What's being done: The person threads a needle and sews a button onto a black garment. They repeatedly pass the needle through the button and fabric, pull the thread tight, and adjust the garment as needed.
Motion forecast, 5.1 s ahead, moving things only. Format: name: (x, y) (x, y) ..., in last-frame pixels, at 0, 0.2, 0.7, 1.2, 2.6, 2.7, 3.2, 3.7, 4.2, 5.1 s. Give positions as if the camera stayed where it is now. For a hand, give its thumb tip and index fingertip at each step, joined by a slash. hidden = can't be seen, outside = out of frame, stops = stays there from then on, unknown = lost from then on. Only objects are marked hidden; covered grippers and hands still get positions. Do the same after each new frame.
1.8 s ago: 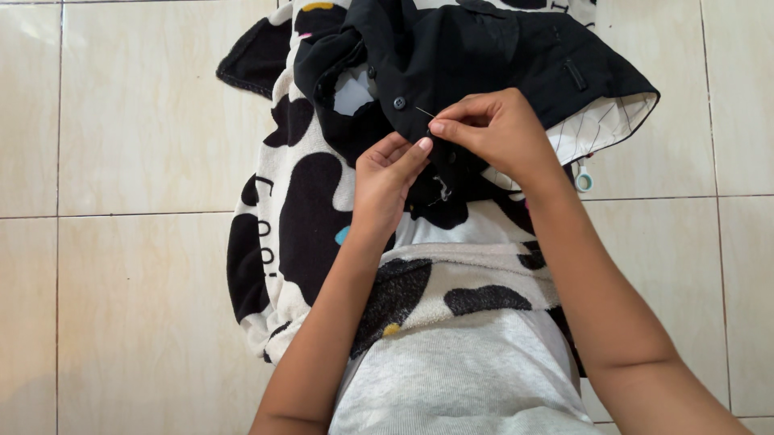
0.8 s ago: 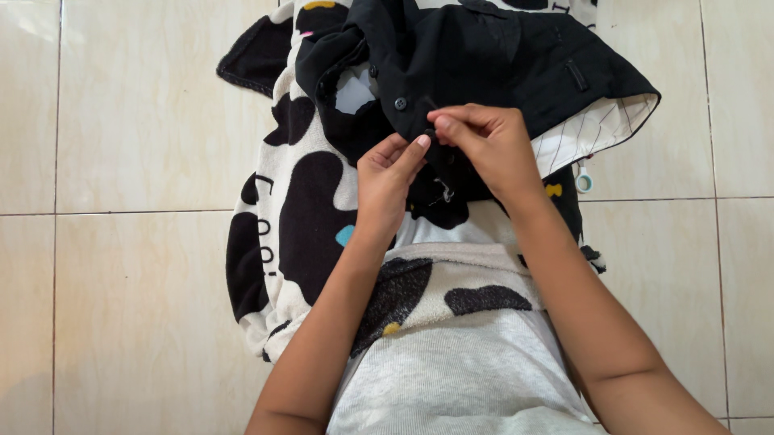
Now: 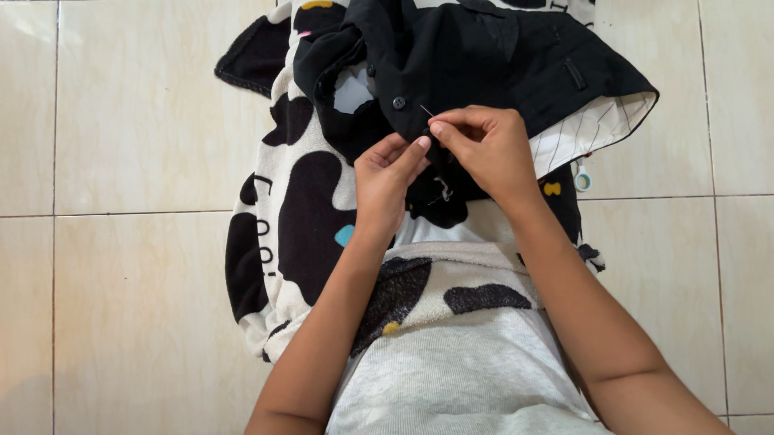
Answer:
sewing needle with white thread: (428, 112) (428, 112) (425, 115) (436, 131) hidden hidden hidden (432, 138) (431, 137) hidden
right hand: (435, 127)/(433, 121) (436, 126)/(434, 117) (433, 130)/(430, 121) (454, 143)/(441, 136) (449, 143)/(441, 146) (448, 142)/(442, 146) (445, 141)/(445, 146) (435, 143)/(440, 134) (437, 134)/(441, 131) (435, 128)/(433, 130)

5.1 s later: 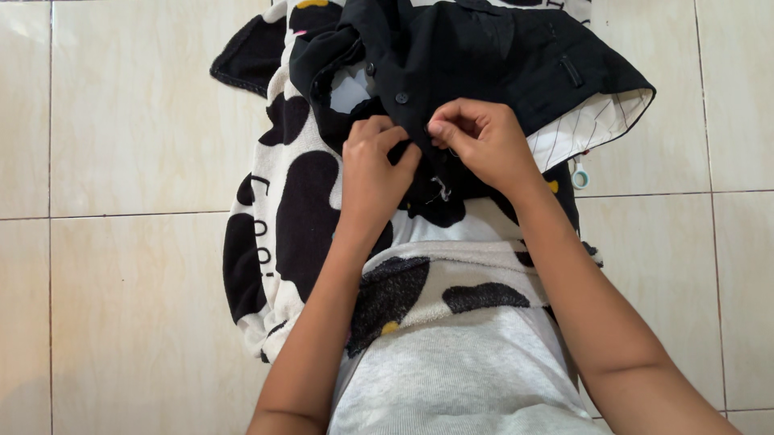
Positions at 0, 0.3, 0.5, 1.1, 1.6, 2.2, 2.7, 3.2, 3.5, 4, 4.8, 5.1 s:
sewing needle with white thread: hidden hidden hidden (406, 148) (346, 161) (205, 180) (266, 185) (318, 172) (349, 164) (400, 151) (403, 146) (405, 145)
left hand: (413, 146)/(408, 136) (405, 146)/(404, 138) (407, 151)/(405, 142) (400, 151)/(408, 140) (342, 164)/(359, 149) (198, 190)/(206, 182) (254, 180)/(267, 172) (369, 191)/(377, 187) (393, 171)/(401, 165) (403, 154)/(409, 147) (392, 162)/(398, 163) (394, 157)/(399, 157)
right hand: (431, 127)/(429, 129) (422, 166)/(417, 121) (417, 168)/(400, 120) (422, 149)/(431, 138) (433, 140)/(438, 138) (431, 140)/(436, 137) (422, 146)/(432, 141) (403, 169)/(434, 131) (433, 148)/(434, 134) (413, 162)/(424, 130) (421, 177)/(430, 138) (434, 141)/(424, 127)

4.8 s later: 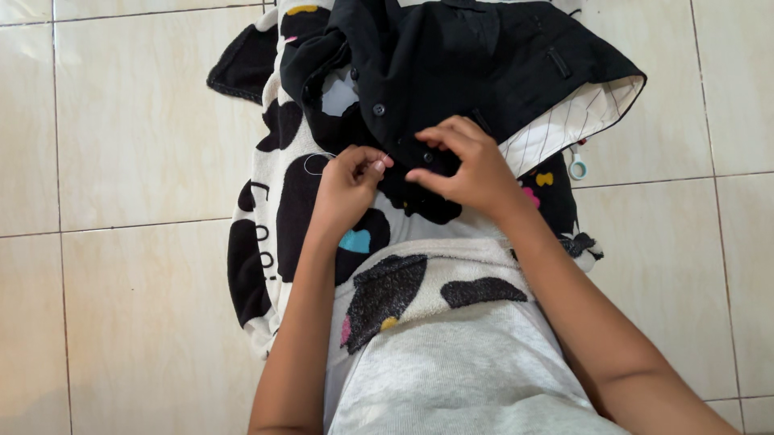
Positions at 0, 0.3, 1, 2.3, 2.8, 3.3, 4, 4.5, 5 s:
sewing needle with white thread: (393, 147) (394, 145) (391, 152) (387, 166) hidden hidden hidden (376, 113) (369, 115)
left hand: (383, 163)/(389, 163) (384, 158)/(390, 157) (382, 156)/(387, 152) (384, 171)/(384, 166) (391, 172)/(393, 163) (400, 100)/(404, 94) (380, 92)/(382, 88) (367, 125)/(370, 124) (352, 120)/(356, 117)
right hand: (411, 177)/(418, 137) (422, 140)/(412, 126) (439, 143)/(430, 123) (444, 202)/(460, 159) (425, 198)/(432, 139) (485, 130)/(469, 123) (473, 170)/(458, 161) (465, 137)/(458, 139) (425, 148)/(423, 147)

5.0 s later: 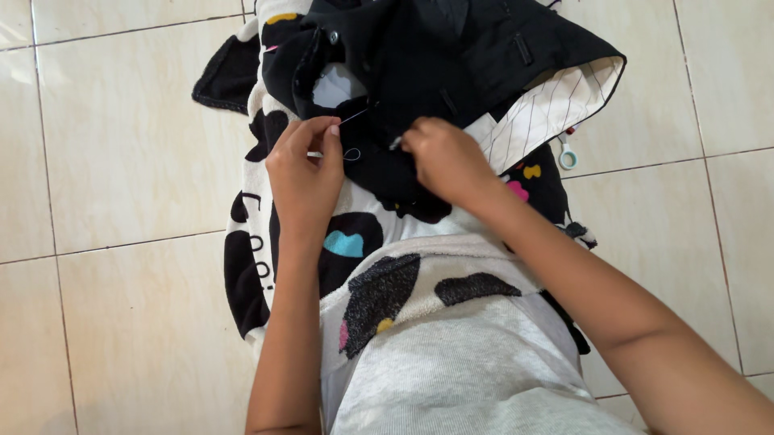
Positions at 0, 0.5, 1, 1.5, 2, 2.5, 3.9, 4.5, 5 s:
sewing needle with white thread: (350, 118) (398, 167) (381, 144) (366, 151) (394, 138) (402, 145) (406, 143) (378, 152) (384, 149)
left hand: (333, 125)/(338, 121) (386, 178)/(394, 171) (368, 146)/(373, 135) (355, 161)/(357, 154) (394, 144)/(381, 128) (398, 144)/(383, 136) (412, 148)/(402, 141) (382, 159)/(383, 141) (388, 162)/(386, 139)
right hand: (411, 147)/(409, 147) (484, 177)/(480, 176) (428, 116)/(419, 118) (419, 136)/(413, 122) (418, 137)/(413, 127) (413, 139)/(406, 137) (416, 135)/(409, 132) (420, 135)/(416, 119) (415, 142)/(413, 126)

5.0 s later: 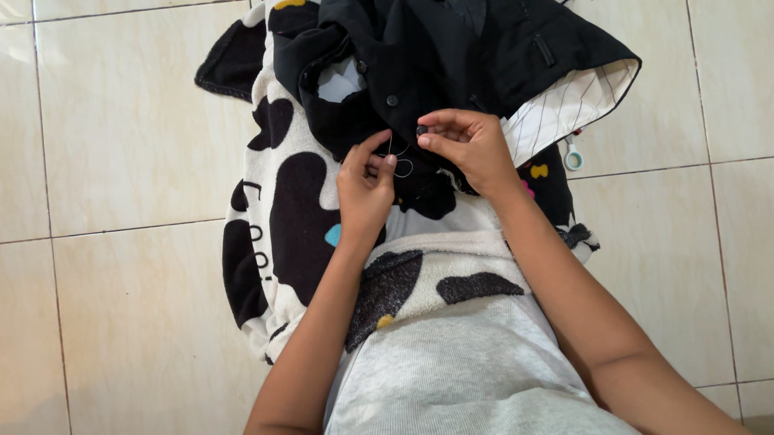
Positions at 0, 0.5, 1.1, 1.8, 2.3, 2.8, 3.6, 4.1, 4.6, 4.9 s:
sewing needle with white thread: (391, 145) (409, 147) (409, 150) (413, 143) (413, 135) (413, 153) (405, 154) stops
left hand: (394, 158)/(392, 134) (410, 161)/(406, 128) (411, 164)/(408, 136) (411, 157)/(414, 131) (411, 148)/(416, 122) (411, 168)/(413, 132) (403, 170)/(408, 139) stops
right hand: (422, 139)/(420, 123) (434, 121)/(427, 114) (426, 138)/(423, 125) (430, 137)/(423, 117) (441, 125)/(431, 110) (426, 139)/(423, 123) (423, 135)/(420, 131) (422, 139)/(418, 122) (419, 143)/(414, 130) (421, 143)/(414, 128)

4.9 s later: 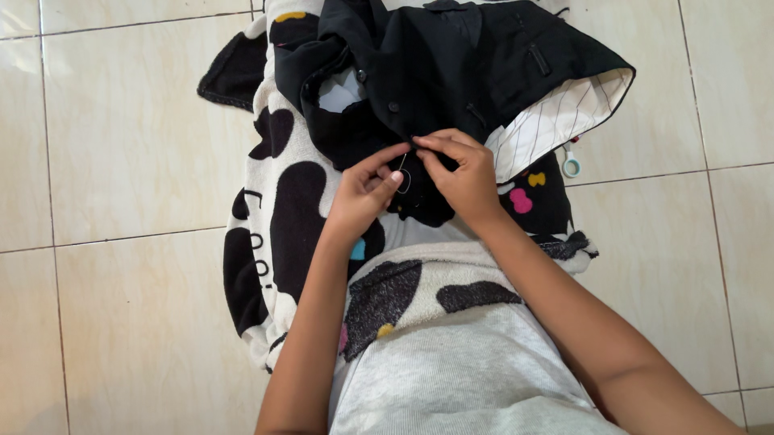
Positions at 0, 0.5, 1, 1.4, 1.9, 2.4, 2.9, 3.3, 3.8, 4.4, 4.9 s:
sewing needle with white thread: (403, 162) (408, 146) (414, 143) (414, 143) (407, 142) (404, 141) (409, 137) (409, 137) hidden hidden (411, 137)
left hand: (402, 176)/(405, 149) (403, 158)/(406, 143) (409, 151)/(413, 138) (406, 151)/(411, 138) (401, 149)/(404, 138) (396, 149)/(398, 139) (396, 150)/(398, 140) (394, 154)/(398, 141) (396, 149)/(398, 141) stops
right hand: (420, 152)/(414, 137) (427, 146)/(422, 135) (432, 141)/(425, 130) (430, 143)/(423, 132) (423, 139)/(415, 133) (412, 145)/(425, 105) (419, 143)/(434, 108) (419, 146)/(422, 120) (415, 150)/(409, 132) (413, 152)/(407, 136) (418, 148)/(421, 122)

